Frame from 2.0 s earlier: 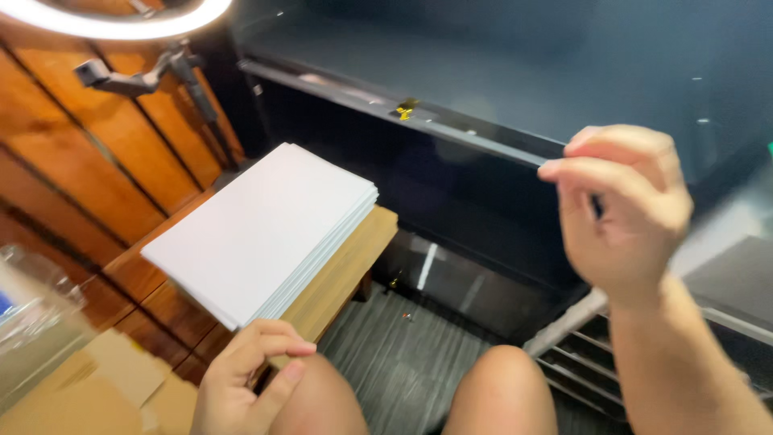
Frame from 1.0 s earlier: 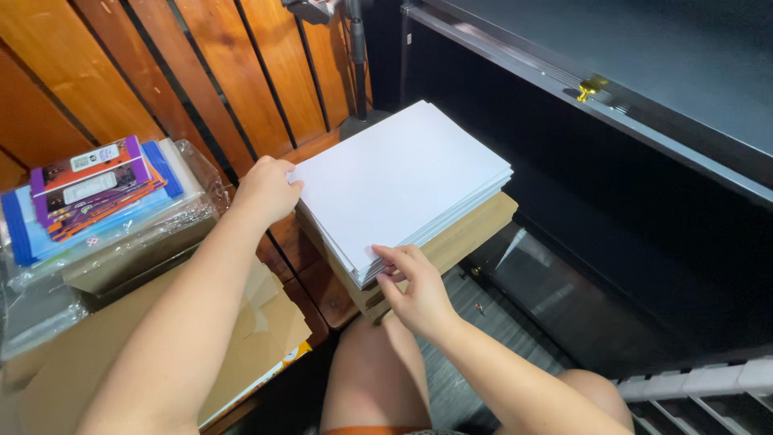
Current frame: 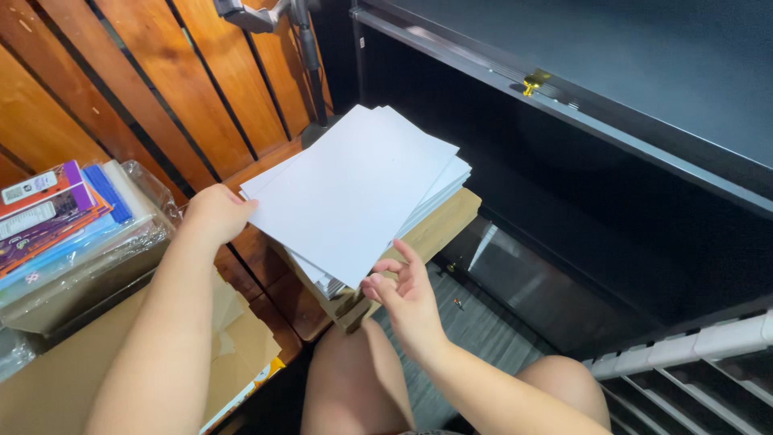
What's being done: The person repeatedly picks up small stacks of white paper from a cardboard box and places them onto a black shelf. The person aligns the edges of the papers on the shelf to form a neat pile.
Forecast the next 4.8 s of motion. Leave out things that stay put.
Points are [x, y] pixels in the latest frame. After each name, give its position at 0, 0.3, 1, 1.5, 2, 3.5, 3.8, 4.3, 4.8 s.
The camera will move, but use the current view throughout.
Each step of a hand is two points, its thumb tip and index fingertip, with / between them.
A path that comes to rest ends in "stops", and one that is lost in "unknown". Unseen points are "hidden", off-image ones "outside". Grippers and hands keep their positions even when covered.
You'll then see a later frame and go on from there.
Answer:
thin stack of white paper: [353, 193] [358, 192] [348, 179] [516, 77] [670, 49] [709, 74] [709, 74] [711, 74] [697, 82]
left hand: [255, 201]/[246, 211] [259, 219]/[256, 208] [285, 264]/[252, 228] [447, 153]/[411, 110] [584, 98]/[553, 67] [649, 98]/[602, 70] [621, 97]/[592, 71] [615, 95]/[593, 70] [589, 98]/[566, 80]
right hand: [375, 277]/[395, 241] [389, 271]/[414, 237] [431, 267]/[437, 211] [603, 183]/[621, 136] [753, 138]/[771, 122] outside [772, 156]/outside [768, 157]/outside outside

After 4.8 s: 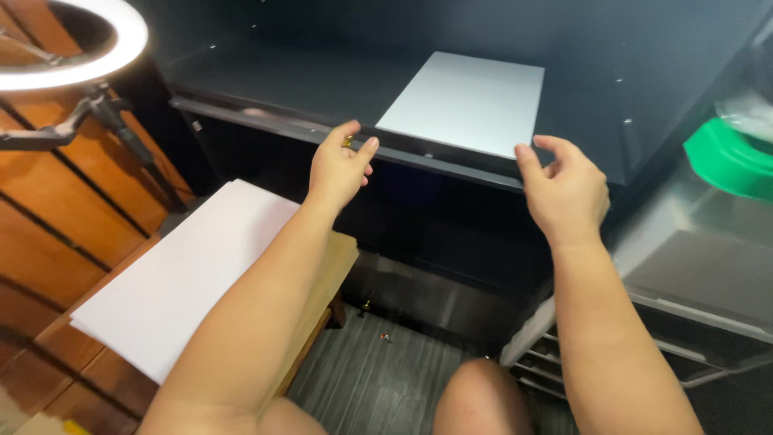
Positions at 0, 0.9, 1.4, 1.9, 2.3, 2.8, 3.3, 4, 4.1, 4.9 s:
thin stack of white paper: [197, 272] [197, 272] [211, 274] [209, 272] [215, 274] [213, 280] [219, 282] [216, 282] [215, 283] [269, 156]
left hand: [373, 142]/[357, 129] [24, 351]/[62, 350] [67, 315]/[52, 309] [81, 317]/[72, 303] [80, 321]/[79, 311] [96, 349]/[94, 359] [151, 395]/[123, 391] [160, 399]/[131, 363] [161, 400]/[130, 365] [177, 252]/[152, 226]
right hand: [525, 150]/[537, 142] [291, 313]/[269, 311] [243, 362]/[226, 327] [233, 362]/[223, 326] [236, 364]/[227, 326] [263, 347]/[268, 297] [306, 318]/[311, 282] [304, 318]/[302, 292] [302, 319]/[298, 294] [381, 222]/[373, 188]

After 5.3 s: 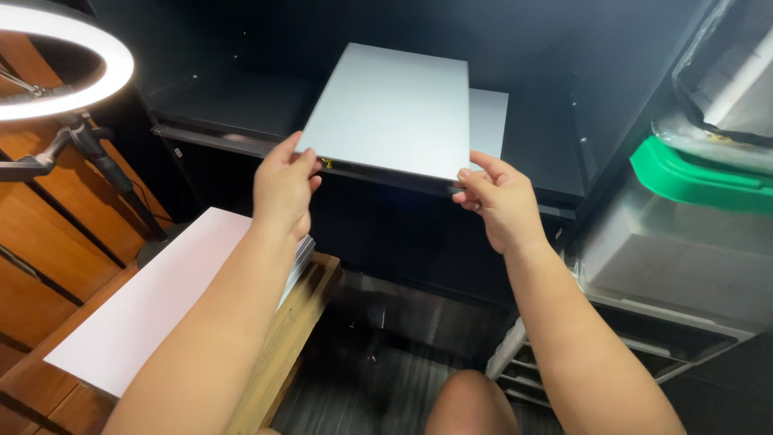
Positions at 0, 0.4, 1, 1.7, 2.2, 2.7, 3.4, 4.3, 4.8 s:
thin stack of white paper: [394, 109] [432, 111] [440, 121] [441, 120] [441, 123] [442, 123] [444, 123] [438, 129] [438, 129]
left hand: [310, 151]/[299, 136] [353, 132]/[344, 122] [365, 143]/[358, 136] [372, 145]/[361, 139] [373, 148]/[362, 142] [371, 150]/[360, 142] [365, 150]/[361, 142] [347, 170]/[343, 157] [54, 348]/[45, 343]
right hand: [460, 172]/[469, 153] [480, 158]/[493, 148] [482, 167]/[497, 159] [491, 164]/[500, 160] [496, 164]/[503, 162] [490, 172]/[502, 161] [490, 174]/[504, 164] [504, 175]/[527, 151] [338, 277]/[332, 268]

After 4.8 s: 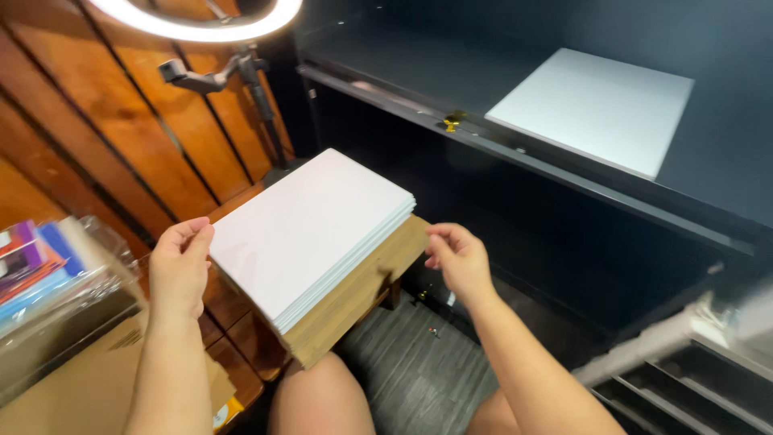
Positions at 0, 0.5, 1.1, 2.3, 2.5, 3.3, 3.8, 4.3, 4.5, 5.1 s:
thin stack of white paper: [308, 230] [308, 230] [291, 227] [292, 234] [293, 233] [301, 230] [292, 242] stops
left hand: [209, 228]/[204, 222] [207, 248]/[186, 242] [214, 244]/[194, 233] [210, 265]/[193, 259] [210, 266]/[194, 260] [238, 294]/[230, 307] [254, 314]/[251, 333] [272, 338]/[228, 293] [269, 331]/[235, 293] [264, 325]/[239, 292]
right hand: [432, 238]/[428, 228] [327, 304]/[326, 276] [322, 296]/[318, 266] [332, 292]/[357, 260] [337, 291]/[353, 266] [365, 258]/[383, 237] [373, 233]/[372, 223] [380, 278]/[387, 239] [378, 277]/[377, 243] [384, 269]/[374, 249]

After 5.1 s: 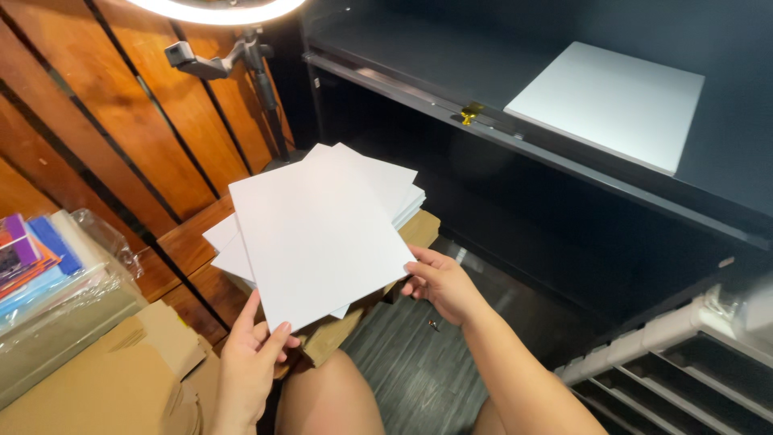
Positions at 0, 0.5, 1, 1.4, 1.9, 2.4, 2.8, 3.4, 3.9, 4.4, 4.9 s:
thin stack of white paper: [319, 237] [335, 180] [542, 71] [614, 75] [625, 89] [618, 94] [619, 96] [620, 96] [613, 104] stops
left hand: [284, 326]/[255, 291] [290, 292]/[250, 244] [464, 138]/[443, 109] [519, 116]/[501, 93] [551, 111]/[529, 91] [532, 112]/[510, 102] [533, 108]/[510, 100] [534, 117]/[514, 104] [528, 128]/[489, 101] [305, 227]/[292, 209] [246, 266]/[215, 256]
right hand: [407, 266]/[394, 246] [445, 240]/[432, 208] [615, 176]/[627, 148] [673, 165]/[689, 148] [677, 154]/[690, 150] [680, 157]/[692, 157] [668, 159]/[692, 155] [669, 162]/[693, 157] [707, 158]/[749, 149] [498, 208]/[492, 196] [391, 267]/[392, 240]

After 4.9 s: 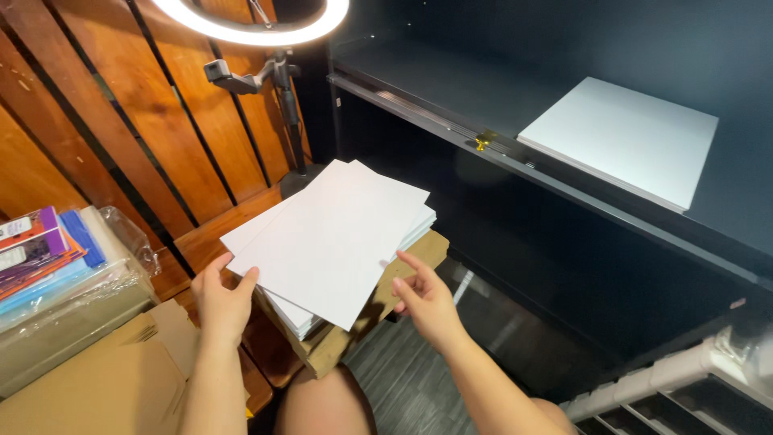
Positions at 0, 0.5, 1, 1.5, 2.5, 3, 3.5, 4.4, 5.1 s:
left hand: [257, 270]/[228, 259] [246, 267]/[230, 255] [246, 267]/[230, 256] [247, 268]/[232, 257] [249, 266]/[228, 256] [247, 280]/[225, 266] [258, 298]/[254, 290] [283, 310]/[261, 281] [287, 301]/[257, 272]
right hand: [397, 281]/[400, 255] [363, 302]/[349, 293] [361, 306]/[349, 294] [362, 307]/[349, 294] [352, 308]/[384, 275] [359, 305]/[380, 273] [397, 279]/[399, 261] [392, 287]/[404, 252] [408, 277]/[402, 250]

